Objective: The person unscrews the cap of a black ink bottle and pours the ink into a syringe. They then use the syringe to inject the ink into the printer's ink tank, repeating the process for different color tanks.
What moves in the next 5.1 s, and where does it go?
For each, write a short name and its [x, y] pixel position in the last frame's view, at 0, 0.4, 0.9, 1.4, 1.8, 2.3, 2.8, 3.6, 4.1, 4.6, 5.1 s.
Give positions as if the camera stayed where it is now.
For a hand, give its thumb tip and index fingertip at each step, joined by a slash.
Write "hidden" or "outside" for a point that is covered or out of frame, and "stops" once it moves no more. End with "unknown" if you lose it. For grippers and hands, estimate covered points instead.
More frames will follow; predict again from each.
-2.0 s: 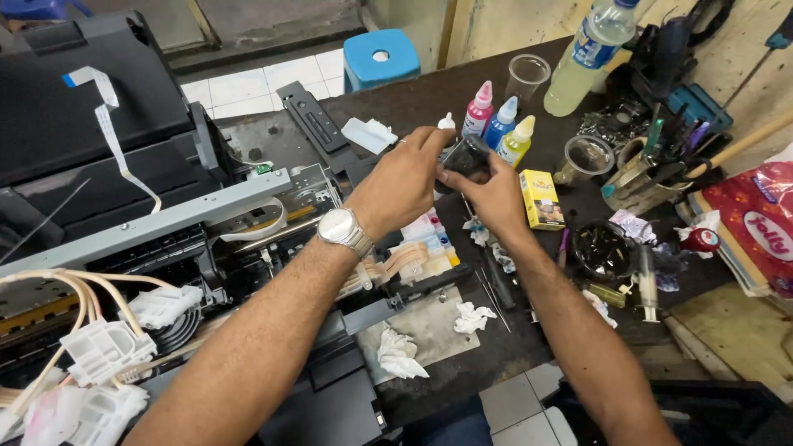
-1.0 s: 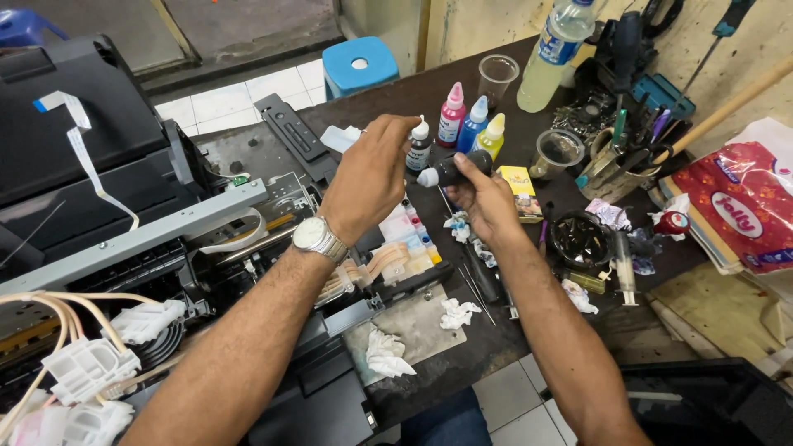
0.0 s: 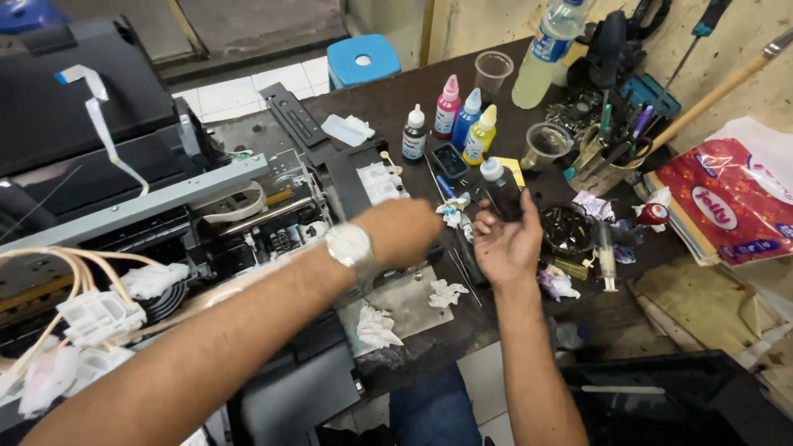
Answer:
black ink bottle with white nozzle: [502, 193] [495, 201] [505, 200] [487, 207] [485, 202] [462, 186] [483, 163] [433, 168] [427, 168] stops
crumpled white tissue: [446, 294] [449, 269] [453, 230] [459, 176] [471, 166] [450, 156] [438, 165] [423, 177] stops
translucent ink bottle cap: hidden hidden hidden hidden hidden hidden hidden hidden hidden [460, 126] [429, 147]
left hand: [418, 248]/[418, 246] [471, 304]/[464, 310] [472, 274]/[474, 271] [459, 170]/[462, 157] [474, 171]/[475, 148] [454, 142]/[457, 131] [441, 200]/[439, 200] [451, 186]/[428, 168] [449, 192]/[424, 174] [448, 196]/[426, 175] [442, 196]/[427, 165]
right hand: [529, 190]/[497, 200] [519, 201]/[493, 200] [526, 203]/[502, 196] [508, 217]/[493, 200] [503, 221]/[510, 197] [454, 211]/[480, 169] [466, 199]/[493, 165] [460, 216]/[463, 179] [469, 228]/[475, 210] [468, 146]/[469, 108] [430, 147]/[458, 146]

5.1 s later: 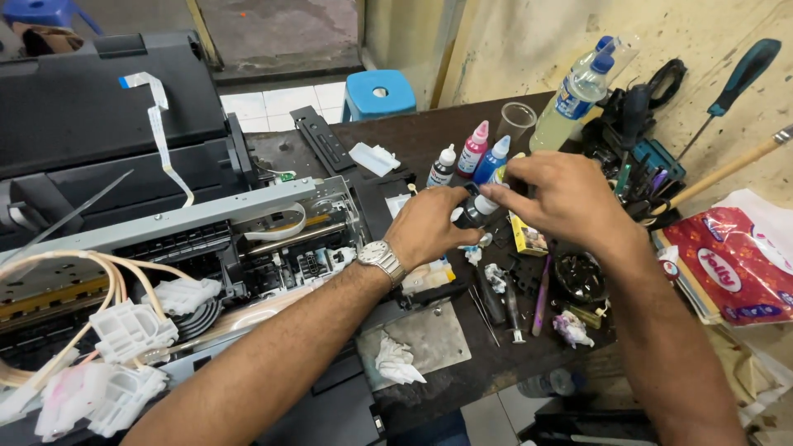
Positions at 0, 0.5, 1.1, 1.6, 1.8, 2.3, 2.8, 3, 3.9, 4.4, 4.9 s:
black ink bottle with white nozzle: [475, 213] [471, 201] [464, 187] [576, 120] [551, 144] [524, 177] [530, 173] stops
black ink bottle with white nozzle: [441, 170] [441, 170] [441, 170] [441, 170] [441, 170] [441, 170] [441, 170] [441, 170] [441, 170] [441, 170] [450, 156]
crumpled white tissue: [456, 214] [452, 203] [447, 191] [434, 172] hidden hidden hidden hidden hidden hidden hidden
translucent ink bottle cap: [493, 192] [487, 180] [475, 163] [607, 89] [567, 122] [531, 159] [538, 156] stops
left hand: [483, 236]/[466, 204] [490, 225]/[468, 194] [486, 209]/[456, 186] [460, 152]/[447, 166] [456, 154]/[432, 186] [453, 152]/[446, 173] [437, 154]/[443, 173] [433, 152]/[442, 169] [434, 156]/[441, 174] [437, 162]/[438, 161] [443, 169]/[434, 154]
right hand: [486, 190]/[510, 191] [486, 173]/[505, 172] [470, 159]/[490, 154] [613, 67]/[625, 71] [565, 108]/[581, 114] [533, 150]/[546, 151] [547, 140]/[561, 132] [475, 199]/[475, 187] [499, 236]/[513, 236] [438, 182]/[462, 153] [437, 175]/[456, 146]

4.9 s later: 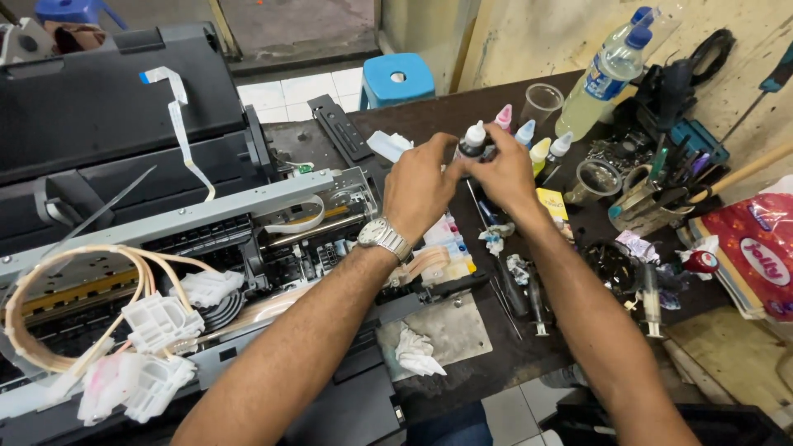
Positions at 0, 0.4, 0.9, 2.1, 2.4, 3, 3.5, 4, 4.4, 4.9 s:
black ink bottle with white nozzle: [471, 145] [484, 169] [489, 191] [478, 196] [475, 186] [465, 160] [475, 161] [474, 158] stops
left hand: [463, 159]/[454, 143] [494, 185]/[463, 163] [481, 134]/[447, 133] [479, 141]/[460, 154] [474, 138]/[456, 152] [455, 159]/[444, 154] [445, 184]/[442, 157] [455, 180]/[442, 169] [461, 178]/[441, 167] [461, 174]/[442, 165]
right hand: [457, 165]/[476, 134] [464, 197]/[474, 160] [471, 213]/[489, 180] [483, 209]/[481, 184] [474, 201]/[470, 174] [438, 184]/[452, 160] [440, 183]/[454, 162] [444, 182]/[456, 159] [455, 176]/[457, 161] [457, 177]/[459, 159]

